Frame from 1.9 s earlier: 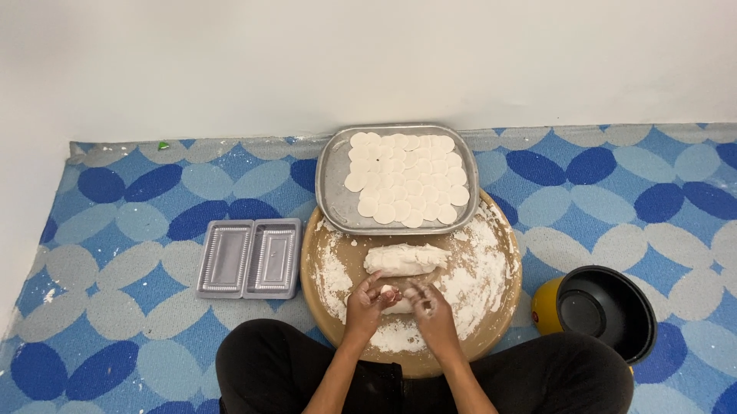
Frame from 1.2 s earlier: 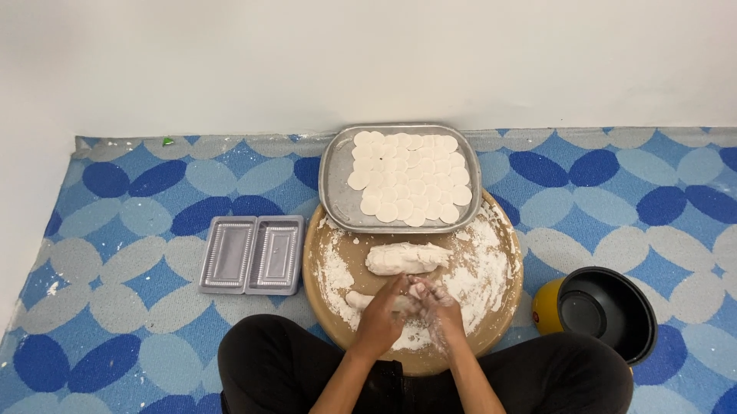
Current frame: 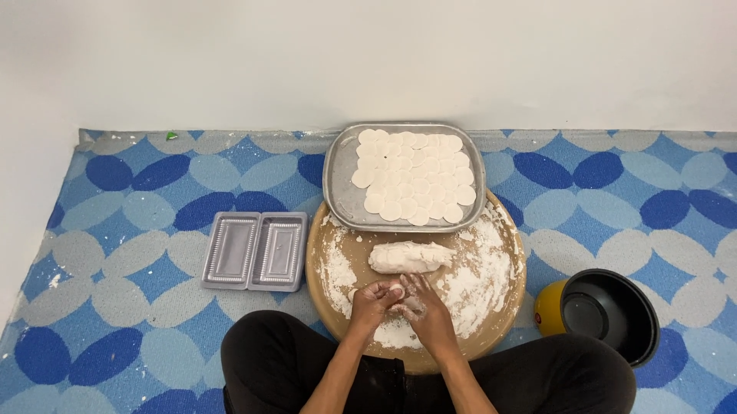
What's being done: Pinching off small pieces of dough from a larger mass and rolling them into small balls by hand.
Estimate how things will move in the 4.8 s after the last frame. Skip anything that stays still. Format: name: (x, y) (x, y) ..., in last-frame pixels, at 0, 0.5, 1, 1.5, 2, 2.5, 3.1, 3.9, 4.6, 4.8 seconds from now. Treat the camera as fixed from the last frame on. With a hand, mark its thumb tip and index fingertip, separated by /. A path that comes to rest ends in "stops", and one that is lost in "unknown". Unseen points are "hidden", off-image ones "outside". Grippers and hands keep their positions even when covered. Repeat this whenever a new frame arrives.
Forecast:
small white dough piece: (396, 290) (405, 295) (397, 292) (387, 293) (373, 303) (389, 286) (386, 282) (377, 295) (392, 295) (396, 298)
left hand: (401, 296)/(400, 287) (397, 291)/(403, 280) (396, 292)/(399, 284) (388, 282)/(400, 281) (361, 273)/(376, 301) (386, 285)/(391, 272) (395, 288)/(390, 271) (371, 278)/(388, 278) (393, 289)/(392, 279) (399, 294)/(393, 275)
right hand: (399, 312)/(402, 279) (412, 305)/(411, 284) (402, 313)/(401, 277) (416, 292)/(417, 274) (425, 290)/(421, 283) (425, 294)/(420, 285) (435, 282)/(427, 279) (429, 287)/(419, 286) (396, 309)/(401, 282) (398, 311)/(400, 283)

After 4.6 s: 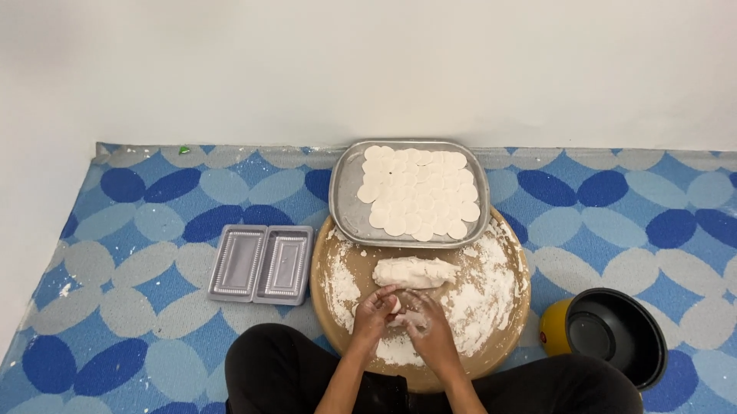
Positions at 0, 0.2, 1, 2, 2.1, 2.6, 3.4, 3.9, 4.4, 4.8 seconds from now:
small white dough piece: (395, 305) (400, 308) (411, 299) (402, 303) (406, 297) (402, 294) (407, 304) (408, 309) (395, 297) (398, 304)
left hand: (396, 299)/(396, 289) (402, 304)/(396, 285) (395, 298)/(398, 288) (397, 298)/(398, 289) (402, 303)/(402, 289) (404, 302)/(404, 299) (404, 307)/(403, 298) (403, 307)/(403, 304) (403, 306)/(402, 290) (402, 307)/(408, 297)
right hand: (400, 319)/(405, 293) (402, 321)/(403, 293) (414, 310)/(414, 292) (410, 311)/(406, 292) (414, 308)/(412, 293) (414, 315)/(410, 283) (413, 315)/(419, 303) (415, 313)/(414, 307) (433, 300)/(420, 302) (402, 323)/(403, 292)

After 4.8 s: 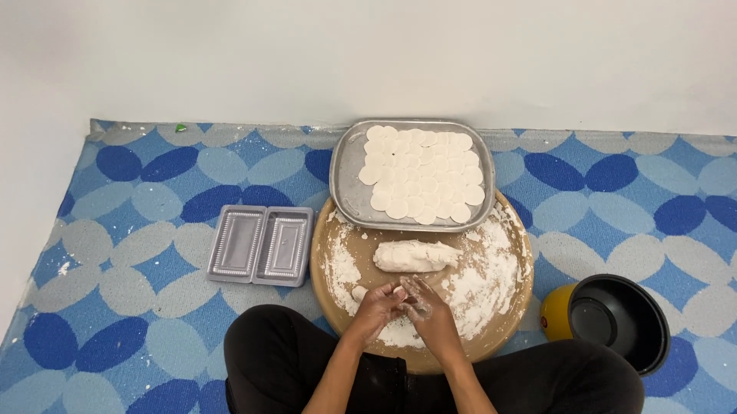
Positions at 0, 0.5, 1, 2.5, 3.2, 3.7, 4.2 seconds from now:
right hand: (404, 310)/(405, 279) (414, 300)/(408, 283) (398, 310)/(401, 277) (409, 302)/(409, 281) (410, 299)/(403, 280) (403, 307)/(400, 284) (456, 282)/(446, 283)

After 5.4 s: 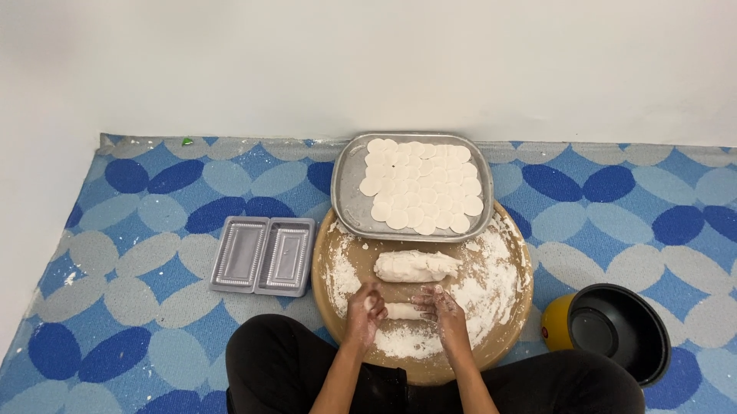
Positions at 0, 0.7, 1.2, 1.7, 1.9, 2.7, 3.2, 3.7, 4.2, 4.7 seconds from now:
small white dough piece: (368, 304) (375, 300) (381, 294) (377, 302) (378, 302) (385, 301) (389, 301) (411, 304) (434, 308) (457, 312)
left hand: (368, 283)/(378, 289) (368, 278)/(381, 280) (376, 282)/(385, 288) (370, 280)/(386, 281) (356, 278)/(381, 285) (359, 281)/(378, 298) (389, 289)/(388, 275) (352, 281)/(378, 296) (389, 287)/(406, 280) (403, 293)/(408, 292)
right hand: (436, 295)/(423, 290) (437, 293)/(424, 290) (440, 294)/(430, 296) (438, 315)/(435, 306) (437, 318)/(434, 306) (415, 308)/(415, 292) (434, 300)/(432, 285) (431, 303)/(430, 288) (401, 316)/(397, 287) (475, 296)/(466, 296)

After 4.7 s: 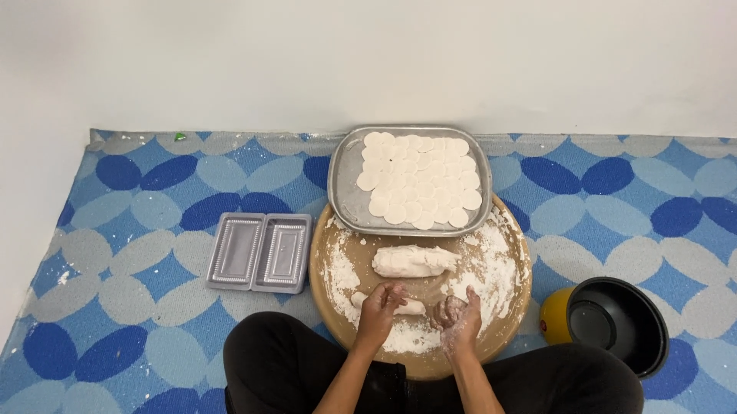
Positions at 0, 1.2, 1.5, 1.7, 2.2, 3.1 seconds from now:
small white dough piece: (454, 308) hidden hidden (382, 289) (381, 289) (388, 291)
left hand: (400, 290)/(405, 289) (376, 281)/(384, 277) (361, 282)/(366, 302) (385, 290)/(384, 273) (390, 291)/(393, 290) (397, 296)/(396, 289)
right hand: (472, 293)/(464, 293) (446, 292)/(427, 285) (445, 285)/(423, 284) (433, 290)/(420, 289) (424, 302)/(421, 292) (410, 312)/(407, 291)

